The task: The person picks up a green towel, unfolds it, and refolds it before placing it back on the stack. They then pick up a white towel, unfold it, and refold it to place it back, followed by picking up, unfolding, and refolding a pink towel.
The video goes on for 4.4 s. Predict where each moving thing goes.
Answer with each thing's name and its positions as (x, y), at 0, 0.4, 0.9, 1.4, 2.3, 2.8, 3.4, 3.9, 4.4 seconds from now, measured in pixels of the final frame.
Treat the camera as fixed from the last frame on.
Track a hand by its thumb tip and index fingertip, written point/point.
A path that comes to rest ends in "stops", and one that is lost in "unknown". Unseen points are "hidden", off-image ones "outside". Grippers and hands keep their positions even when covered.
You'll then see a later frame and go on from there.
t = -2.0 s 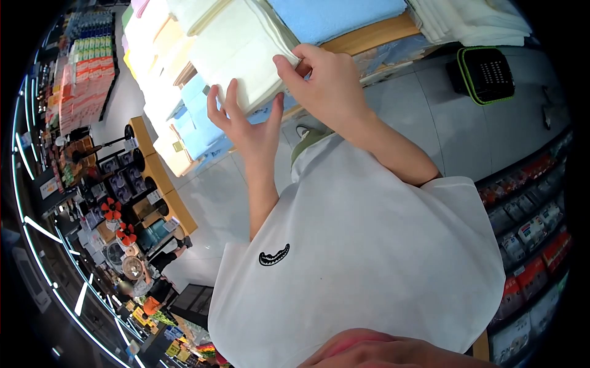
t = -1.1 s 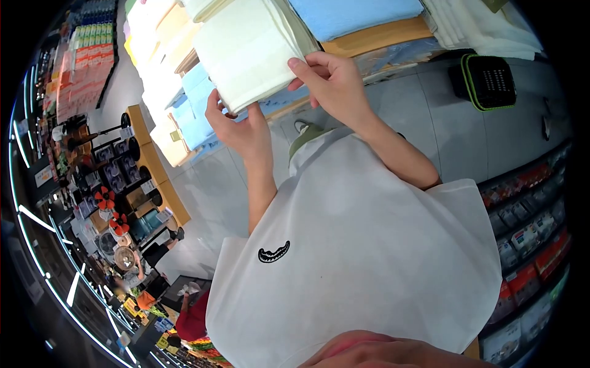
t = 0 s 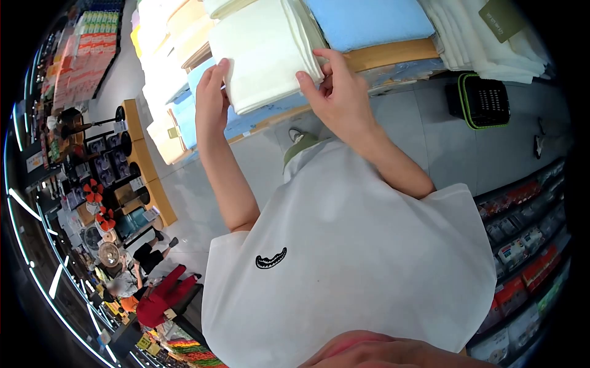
white folded towel: (263, 55) (269, 41) (249, 52) (270, 41) stops
left hand: (227, 63)/(225, 63) (242, 45)/(227, 33) (234, 81)/(205, 65) (229, 180)/(233, 175) (271, 240)/(272, 239) (206, 238)/(208, 237) (153, 173)/(154, 172) (132, 130)/(133, 131) (122, 77)/(123, 78)
right hand: (301, 78)/(315, 58) (307, 59)/(312, 41) (235, 45)/(233, 20) (225, 61)/(225, 34) (178, 216)/(176, 211) (174, 156)/(175, 153) (203, 135)/(205, 137) (160, 120)/(162, 121) (164, 81)/(166, 82)

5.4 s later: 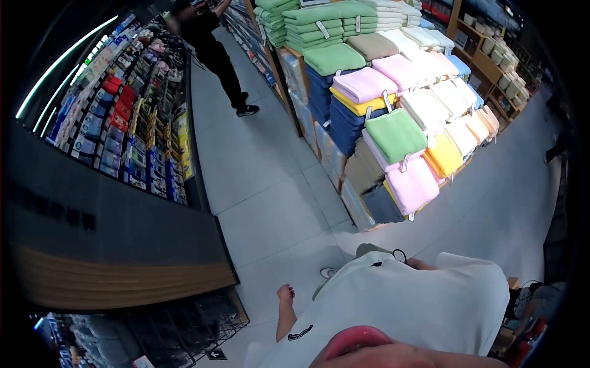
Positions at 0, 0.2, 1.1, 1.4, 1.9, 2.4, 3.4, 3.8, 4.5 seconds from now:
pink towel: (398, 70) (398, 70) (398, 70) (398, 70) (398, 70) (402, 67) (398, 65) (403, 70) (372, 63)
left hand: (289, 284)/(290, 284) (292, 285)/(294, 286) (261, 196)/(263, 198) (267, 168)/(269, 170) (260, 139)/(262, 142) (274, 125)/(275, 128) (385, 42)/(395, 48) (388, 66)/(400, 53) (359, 44)/(366, 43)
right hand: (403, 269)/(406, 267) (391, 263)/(392, 265) (302, 121)/(300, 119) (312, 54)/(311, 55) (396, 64)/(409, 70) (401, 59)/(410, 74) (406, 73)/(421, 80) (393, 58)/(422, 70) (378, 59)/(391, 55)

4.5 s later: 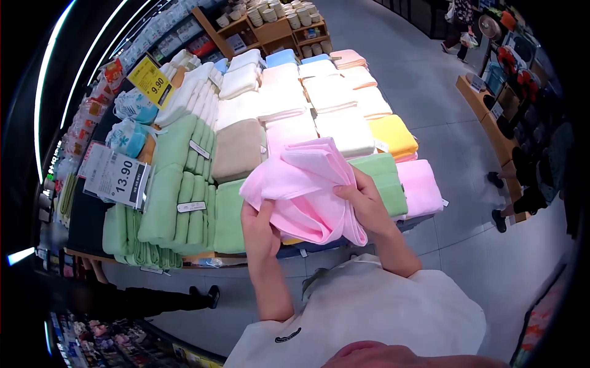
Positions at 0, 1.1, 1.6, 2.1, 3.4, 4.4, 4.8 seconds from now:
pink towel: (306, 191) (299, 194) (301, 204) (251, 153) (302, 199) (267, 365) outside
left hand: (270, 196)/(264, 179) (226, 203)/(215, 186) (236, 186)/(232, 184) (117, 134)/(111, 125) (220, 169)/(216, 164) (147, 363)/(138, 353) outside
right hand: (335, 192)/(325, 161) (358, 154)/(358, 134) (346, 159)/(348, 153) (331, 29)/(325, 17) (341, 121)/(339, 112) (483, 350)/(474, 322) outside

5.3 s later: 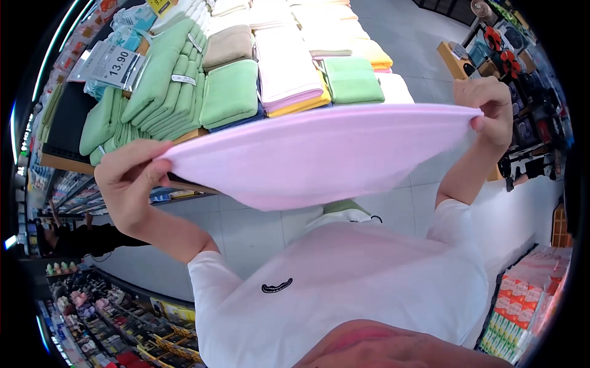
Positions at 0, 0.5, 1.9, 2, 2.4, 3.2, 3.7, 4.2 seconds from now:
pink towel: (318, 155) (272, 63) (278, 91) (280, 92) (278, 85) (271, 83) (291, 87) (278, 81)
left hand: (167, 163)/(167, 142) (210, 18)/(206, 16) (236, 113)/(229, 109) (239, 112)/(234, 108) (287, 155)/(290, 157) (300, 180)/(298, 182) (294, 158)/(293, 160) (253, 106)/(254, 81)
right hand: (471, 123)/(468, 112) outside/(314, 0) (337, 85)/(334, 80) (339, 86)/(336, 80) (340, 85)/(335, 75) (305, 86)/(300, 79) (339, 88)/(334, 65) (335, 78)/(328, 62)

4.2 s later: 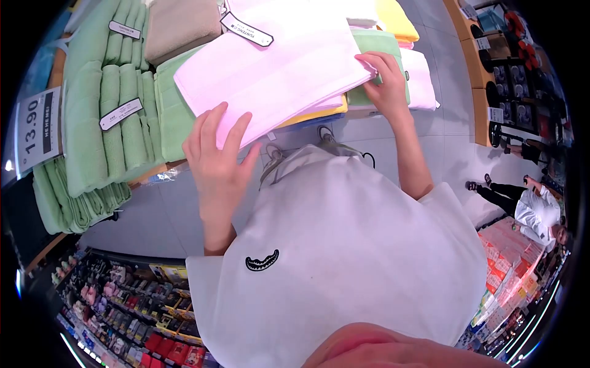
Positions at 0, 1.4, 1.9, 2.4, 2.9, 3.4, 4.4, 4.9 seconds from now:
pink towel: (275, 72) (328, 69) (303, 67) outside (312, 32) (313, 27) (333, 20) (315, 30)
left hand: (248, 146)/(247, 115) (208, 57)/(197, 55) (220, 56)/(219, 52) unknown
right hand: (364, 77)/(359, 55) (432, 13)/(421, 2) (380, 13)/(367, 4) unknown

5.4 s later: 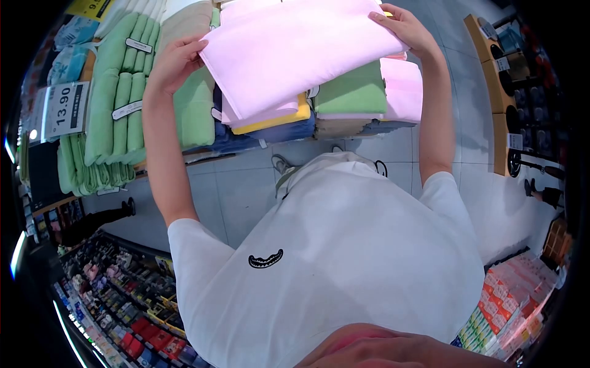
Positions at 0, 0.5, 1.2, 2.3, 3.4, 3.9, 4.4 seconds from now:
pink towel: (297, 53) (312, 59) (329, 67) (187, 29) (259, 132) (249, 83) (246, 80)

